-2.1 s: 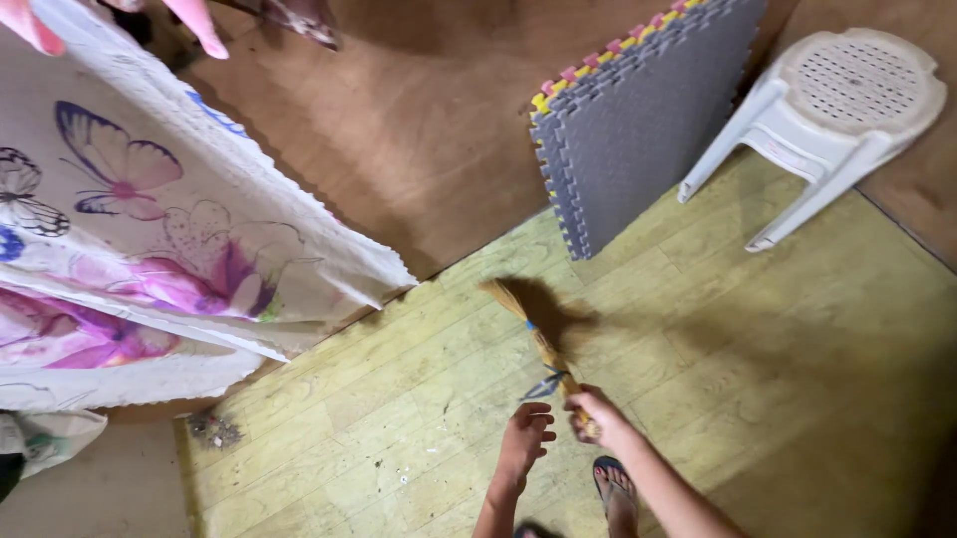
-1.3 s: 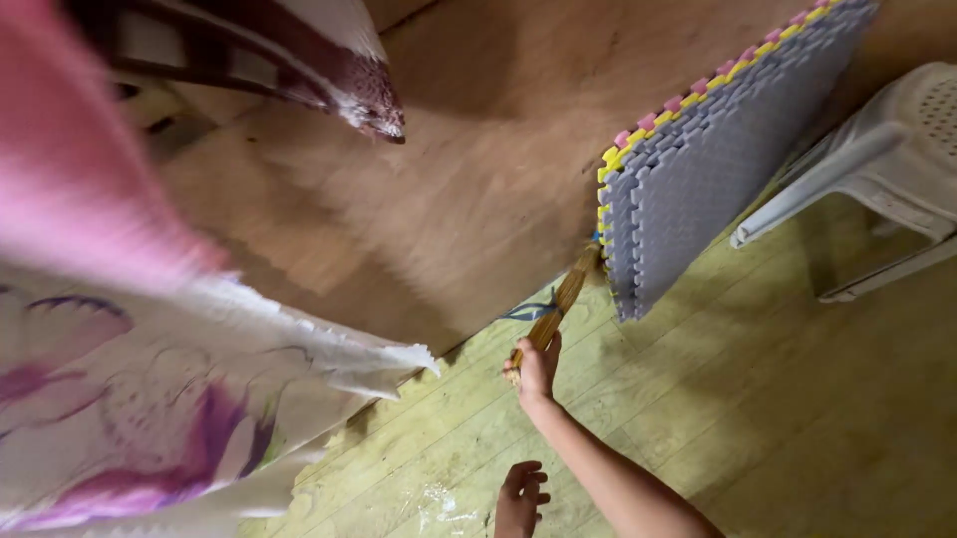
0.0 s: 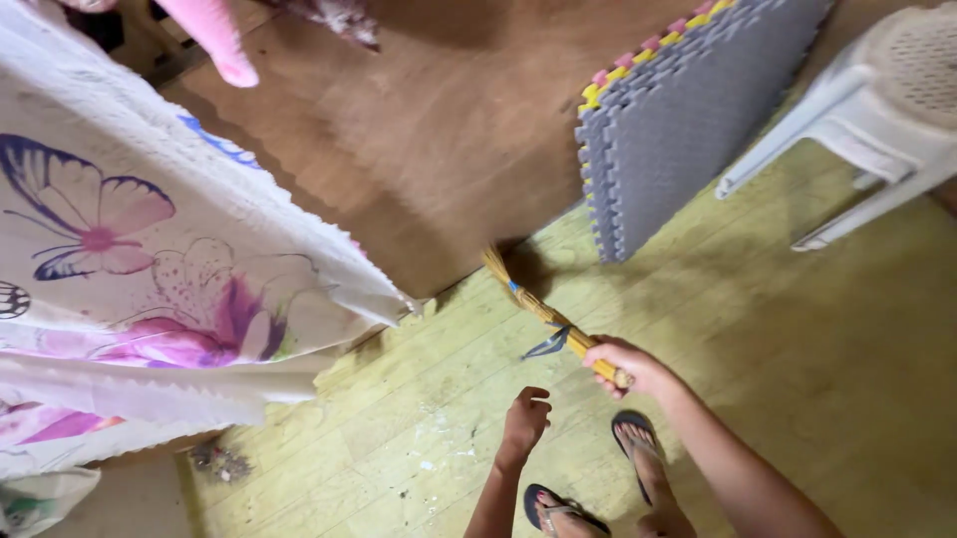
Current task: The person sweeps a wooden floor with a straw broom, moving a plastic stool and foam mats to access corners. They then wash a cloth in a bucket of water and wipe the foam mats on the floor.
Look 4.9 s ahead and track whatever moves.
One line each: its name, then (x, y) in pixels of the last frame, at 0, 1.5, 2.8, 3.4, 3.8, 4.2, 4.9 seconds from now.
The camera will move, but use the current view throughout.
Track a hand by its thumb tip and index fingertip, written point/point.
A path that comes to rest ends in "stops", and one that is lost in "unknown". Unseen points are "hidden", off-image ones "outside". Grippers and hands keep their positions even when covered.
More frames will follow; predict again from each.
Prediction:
straw broom: (526, 299) (635, 280) (608, 389) outside outside (852, 506) (923, 477)
left hand: (544, 407)/(547, 397) (615, 419)/(617, 402) (566, 503)/(574, 488) outside outside outside outside/(800, 502)
right hand: (587, 363)/(591, 358) (777, 369)/(756, 338) outside/(701, 486) outside outside outside outside

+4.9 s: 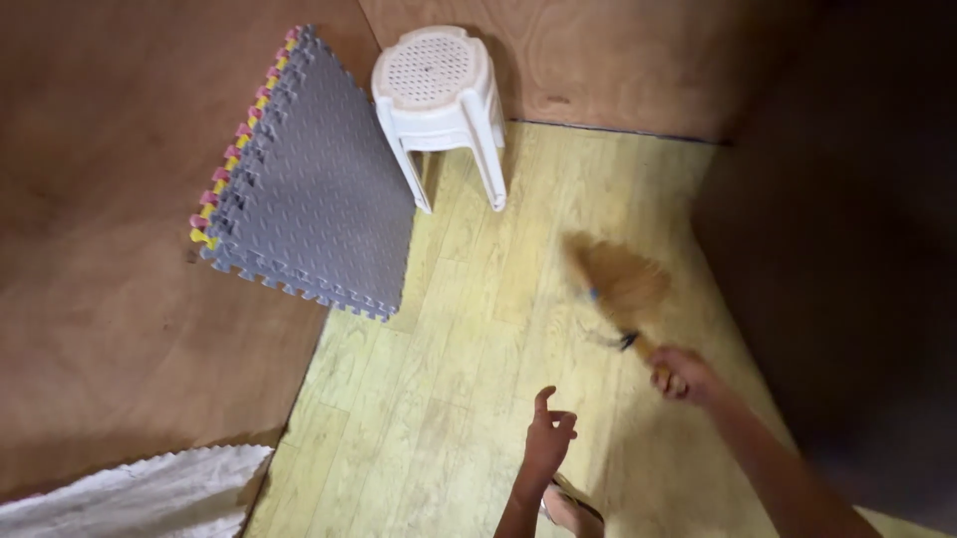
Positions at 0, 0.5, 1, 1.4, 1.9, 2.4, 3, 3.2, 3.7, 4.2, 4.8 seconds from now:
straw broom: (603, 306) (596, 198) (674, 176) (520, 309) (532, 248) (409, 444) outside outside outside outside outside
left hand: (571, 418)/(552, 391) (592, 352)/(578, 333) (637, 341)/(627, 331) (619, 331)/(607, 322) (589, 389)/(577, 380) (571, 468)/(557, 457) outside outside outside outside outside
right hand: (652, 350)/(653, 352) (713, 305)/(712, 274) (703, 201)/(701, 202) (628, 306)/(610, 306) (588, 279)/(592, 280) (536, 408)/(519, 406) outside outside outside outside outside

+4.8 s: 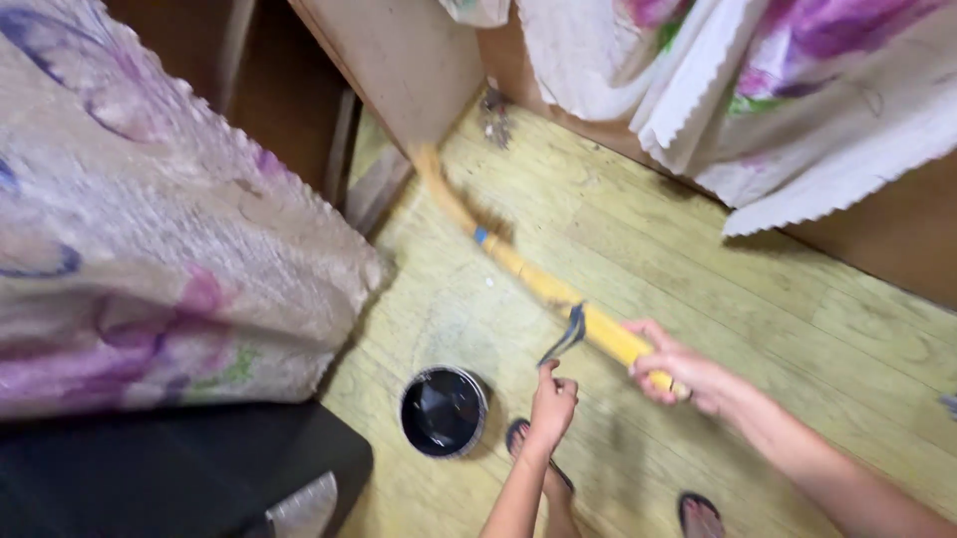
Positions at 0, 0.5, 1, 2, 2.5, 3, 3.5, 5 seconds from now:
straw broom: (501, 253) (438, 289) (393, 315) (561, 174) (663, 139) (595, 168) (552, 74) (509, 13)
left hand: (569, 387)/(556, 369) (461, 381)/(457, 373) (465, 359)/(440, 343) (563, 264)/(548, 246) (611, 257)/(608, 243) (519, 259)/(521, 249) (501, 243)/(504, 232) (507, 191)/(516, 178)
right hand: (633, 373)/(620, 334) (515, 356)/(519, 334) (487, 346)/(482, 335) (647, 238)/(636, 225) (806, 283)/(797, 263) (599, 237)/(603, 239) (622, 201)/(621, 193) (589, 125)/(599, 115)

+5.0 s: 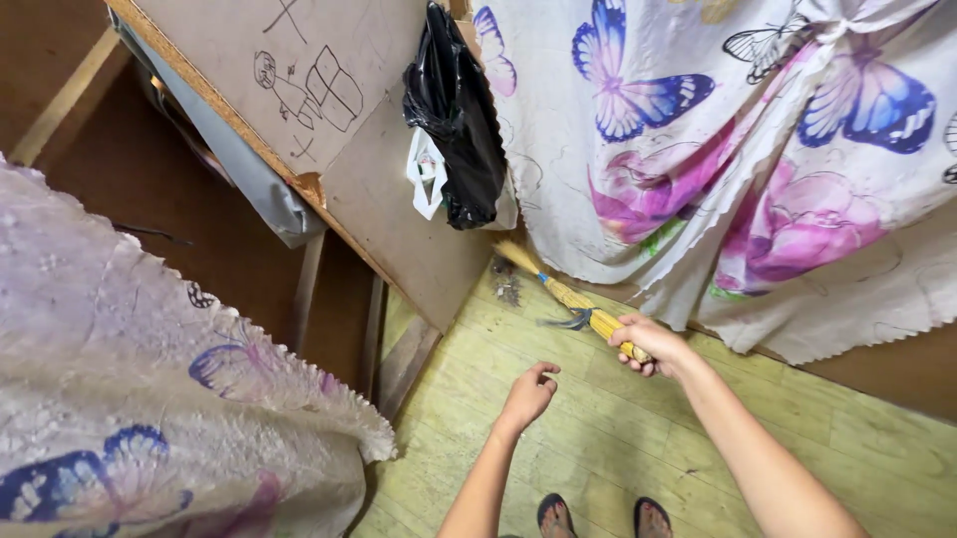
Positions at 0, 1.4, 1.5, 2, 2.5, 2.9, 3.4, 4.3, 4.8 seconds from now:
straw broom: (552, 285) (669, 334) (655, 323) (604, 322) (604, 297) (607, 289) (598, 300) stops
left hand: (551, 382)/(554, 367) (718, 271)/(703, 240) (698, 250)/(682, 229) (642, 226)/(624, 219) (657, 215)/(625, 204) (660, 218)/(627, 207) (790, 340)/(771, 332) outside outside
right hand: (614, 341)/(616, 325) (718, 212)/(690, 241) (710, 199)/(686, 214) (673, 232)/(661, 236) (702, 248)/(690, 249) (718, 254)/(708, 256) (865, 344)/(848, 337) outside outside

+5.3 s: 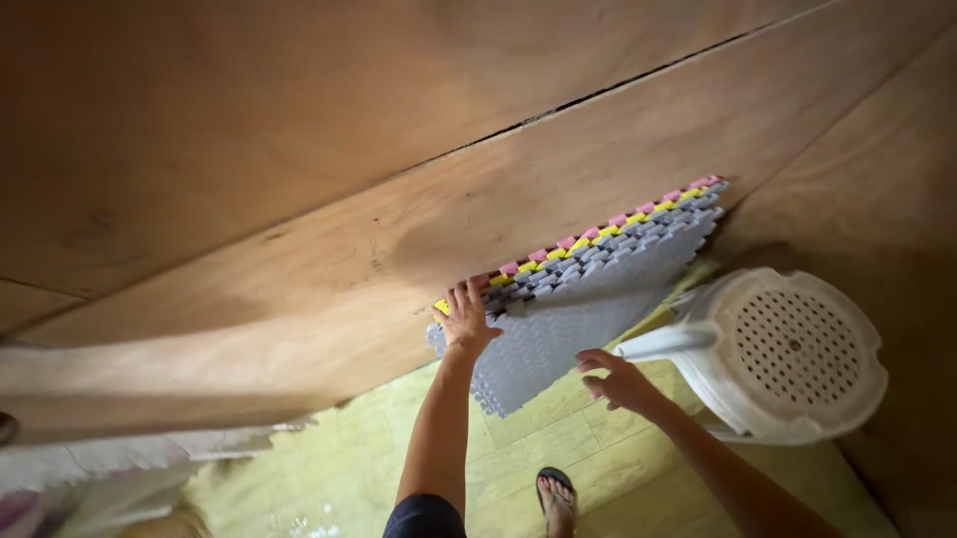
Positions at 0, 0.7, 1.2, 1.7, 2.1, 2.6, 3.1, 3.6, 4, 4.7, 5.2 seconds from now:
stack of interlocking foam mats: (576, 291) (603, 295) (475, 404) outside stops
left hand: (501, 339)/(469, 278) (498, 377)/(487, 341) (352, 488)/(334, 445) outside/(315, 535) outside outside outside outside outside outside outside
right hand: (587, 382)/(581, 359) (578, 376)/(571, 364) (489, 461)/(488, 438) outside/(445, 534) outside outside outside outside outside outside outside

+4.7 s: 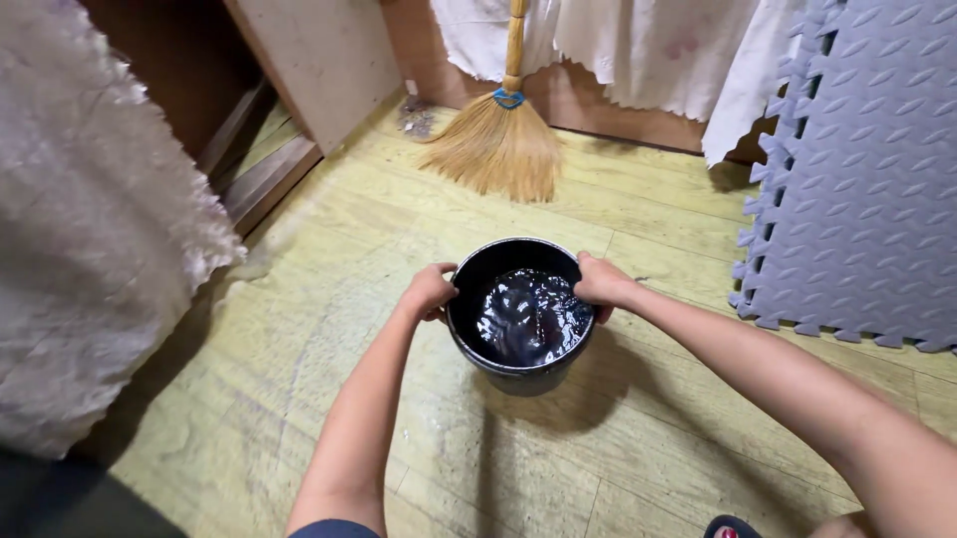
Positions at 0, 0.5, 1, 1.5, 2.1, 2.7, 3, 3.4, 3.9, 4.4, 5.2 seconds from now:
black bucket: (522, 311) (531, 296) stops
dark wet cloth: hidden (543, 302) (529, 297) (532, 299) (524, 266) (519, 312) (512, 315) (514, 322) (529, 322) (529, 299) (533, 305)
left hand: (449, 294)/(455, 266) (467, 274)/(468, 251) (517, 286)/(521, 260) (501, 298)/(504, 295) (521, 253)/(529, 253) (508, 296)/(523, 307) (507, 300)/(521, 308) (511, 296)/(525, 310) (522, 298)/(513, 301) (543, 310)/(536, 288) (533, 282)/(537, 294)
right hand: (584, 288)/(581, 272) (562, 312)/(552, 309) (530, 289)/(533, 287) (547, 291)/(556, 278) (532, 290)/(530, 265) (514, 287)/(524, 288) (484, 266)/(491, 289) (513, 268)/(519, 284) (530, 268)/(536, 280) (530, 288)/(538, 292) (532, 237)/(535, 267)

